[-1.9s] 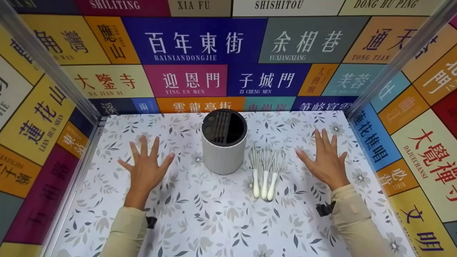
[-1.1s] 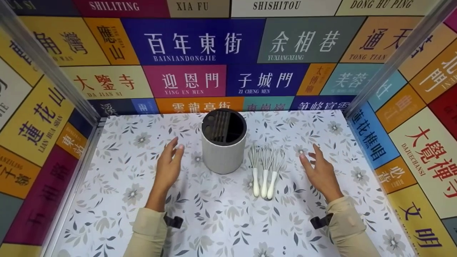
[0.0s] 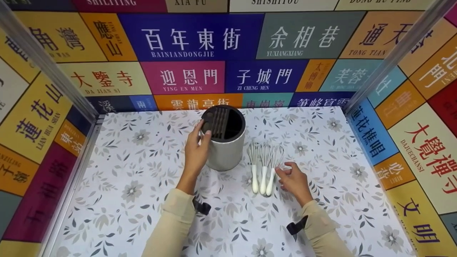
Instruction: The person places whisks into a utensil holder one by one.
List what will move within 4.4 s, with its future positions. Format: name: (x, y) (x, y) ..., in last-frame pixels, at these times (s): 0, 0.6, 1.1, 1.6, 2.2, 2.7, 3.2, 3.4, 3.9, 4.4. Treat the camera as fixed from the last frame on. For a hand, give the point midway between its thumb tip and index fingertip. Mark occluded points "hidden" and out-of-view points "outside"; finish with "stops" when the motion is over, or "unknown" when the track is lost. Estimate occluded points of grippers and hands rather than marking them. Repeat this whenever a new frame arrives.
white whisk: (273, 169) (273, 169) (276, 169) (277, 165) (272, 156) (266, 145) (257, 127) (253, 119) (246, 107) (238, 112)
right hand: (284, 161) (276, 167) (281, 166) (280, 162) (277, 153) (270, 142) (261, 125) (257, 118) (250, 106) (241, 113)

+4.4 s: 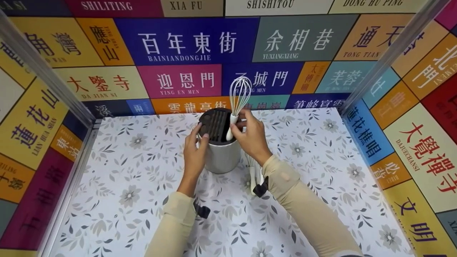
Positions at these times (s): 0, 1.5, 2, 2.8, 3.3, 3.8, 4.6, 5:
white whisk: (235, 114) (227, 132) stops
right hand: (238, 116) (234, 120) (247, 119) (280, 131) (281, 145) (275, 156) (266, 163) (266, 164)

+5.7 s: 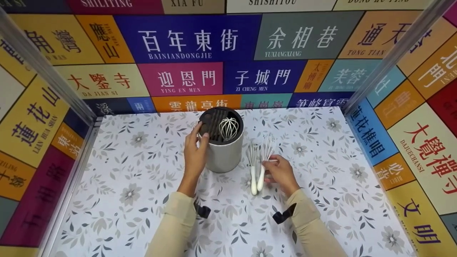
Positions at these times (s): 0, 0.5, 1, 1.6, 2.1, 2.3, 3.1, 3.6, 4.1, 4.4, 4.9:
white whisk: (264, 163) (264, 153) (262, 141) (263, 117) (258, 101) (251, 102) (240, 113) (240, 118) (241, 120) (240, 120) (237, 121)
right hand: (269, 157) (269, 144) (269, 133) (269, 111) (265, 96) (259, 98) (246, 107) (245, 107) (247, 103) (250, 102) (246, 105)

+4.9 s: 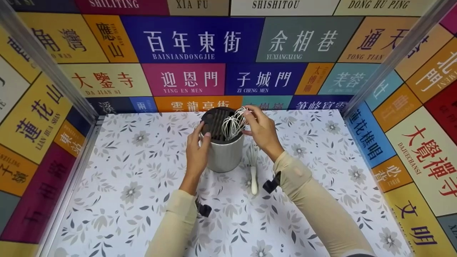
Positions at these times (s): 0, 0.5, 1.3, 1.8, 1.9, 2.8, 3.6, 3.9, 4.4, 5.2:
white whisk: (253, 168) (253, 168) (253, 168) (253, 168) (253, 168) (253, 167) (255, 158) (258, 146) (262, 121) (250, 95)
right hand: (248, 106) (243, 109) (264, 121) (263, 141) (262, 145) (258, 164) (260, 153) (262, 142) (266, 116) (256, 91)

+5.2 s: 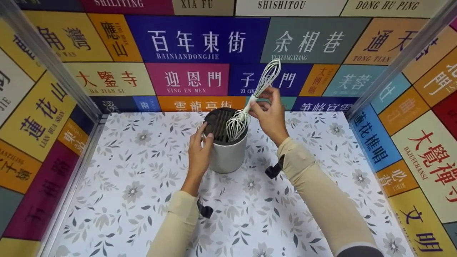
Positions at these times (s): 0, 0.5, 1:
white whisk: (254, 96) (248, 108) (244, 112)

